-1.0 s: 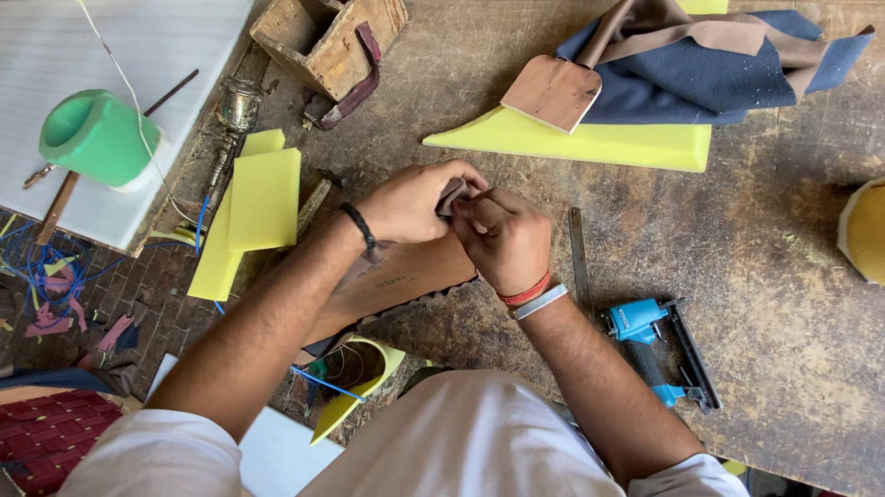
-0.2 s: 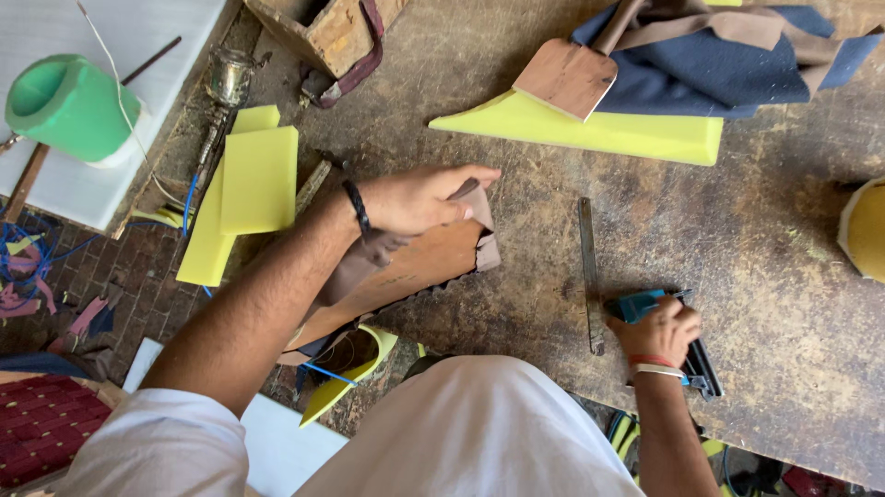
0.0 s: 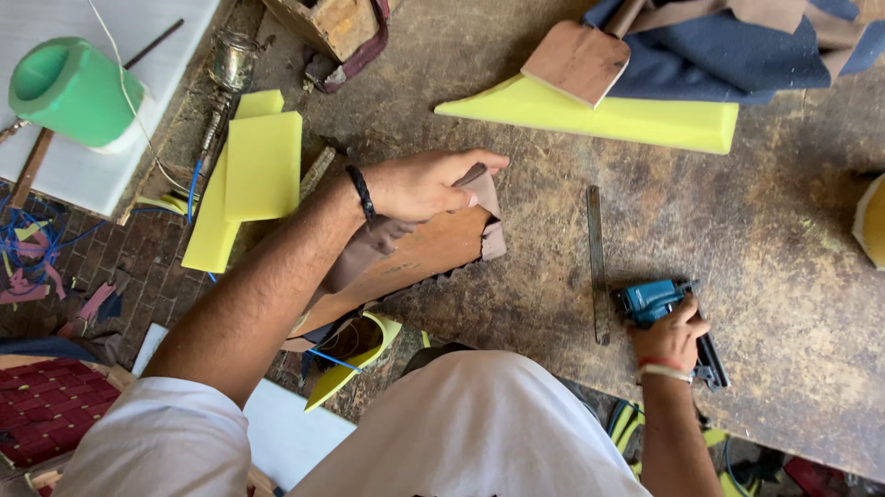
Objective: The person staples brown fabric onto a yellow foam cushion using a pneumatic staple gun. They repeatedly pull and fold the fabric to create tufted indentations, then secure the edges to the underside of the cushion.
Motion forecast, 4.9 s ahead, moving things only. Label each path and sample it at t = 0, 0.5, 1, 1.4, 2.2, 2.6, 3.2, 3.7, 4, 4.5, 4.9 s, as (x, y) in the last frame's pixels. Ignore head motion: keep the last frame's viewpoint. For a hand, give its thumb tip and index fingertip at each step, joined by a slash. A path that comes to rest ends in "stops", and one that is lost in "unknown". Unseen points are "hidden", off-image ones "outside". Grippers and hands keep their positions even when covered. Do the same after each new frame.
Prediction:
plywood panel wrapped in brown fabric: (404, 258) (403, 276) (391, 290) (391, 288) (398, 229) (368, 117) (370, 164) (433, 172) (418, 131) (358, 68) (294, 81)
blue pneumatic staple gun: (666, 320) (620, 319) (540, 309) (535, 322) (545, 336) (570, 293) (592, 331) (591, 364) (523, 294) (635, 249) (585, 321)
left hand: (477, 202)/(506, 158) (490, 205)/(523, 167) (486, 222)/(540, 188) (482, 228)/(540, 188) (409, 117)/(444, 65) outside (91, 154)/(305, 6) (305, 47)/outside (385, 90)/outside outside outside
right hand: (621, 326)/(694, 302) (593, 319)/(602, 315) (510, 314)/(514, 285) (504, 325)/(506, 295) (523, 330)/(529, 315) (552, 279)/(558, 243) (570, 305)/(581, 276) (565, 333)/(579, 322) (540, 269)/(555, 220) (626, 258)/(660, 232) (543, 170)/(562, 126)

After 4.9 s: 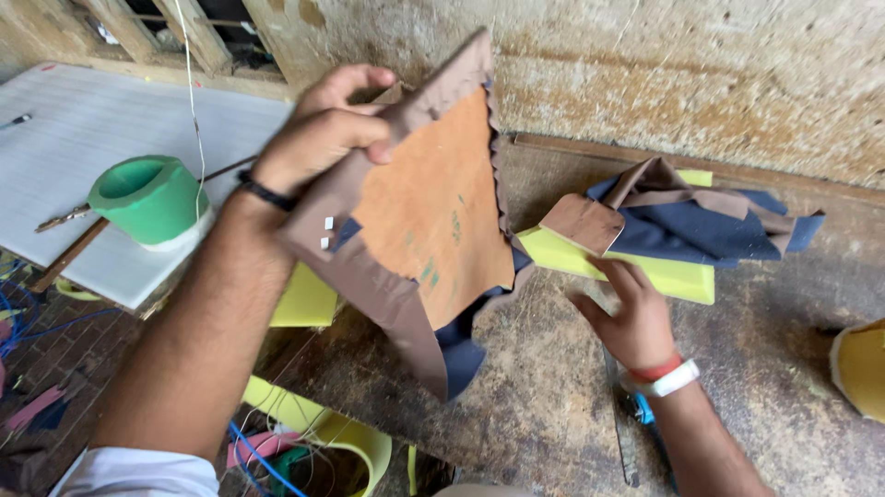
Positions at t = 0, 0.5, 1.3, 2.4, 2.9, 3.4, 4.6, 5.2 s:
plywood panel wrapped in brown fabric: (422, 221) (474, 208) (493, 201) (519, 225) (504, 208) (494, 213) (480, 223) (512, 211)
blue pneumatic staple gun: (643, 411) (643, 411) (643, 411) (643, 411) (643, 411) (652, 428) (622, 152) (635, 163)
left hand: (375, 152)/(392, 83) (455, 168)/(477, 68) (467, 151)/(452, 107) (576, 136)/(598, 150) (560, 94)/(556, 127) (527, 110)/(525, 129) (498, 155)/(555, 93) (530, 49)/(543, 17)
right hand: (581, 305)/(597, 272) (533, 93)/(516, 84) (498, 126)/(498, 125) (604, 137)/(621, 128) (567, 129)/(586, 121) (629, 412)/(655, 391) (609, 205)/(595, 178) (618, 208)/(603, 177)

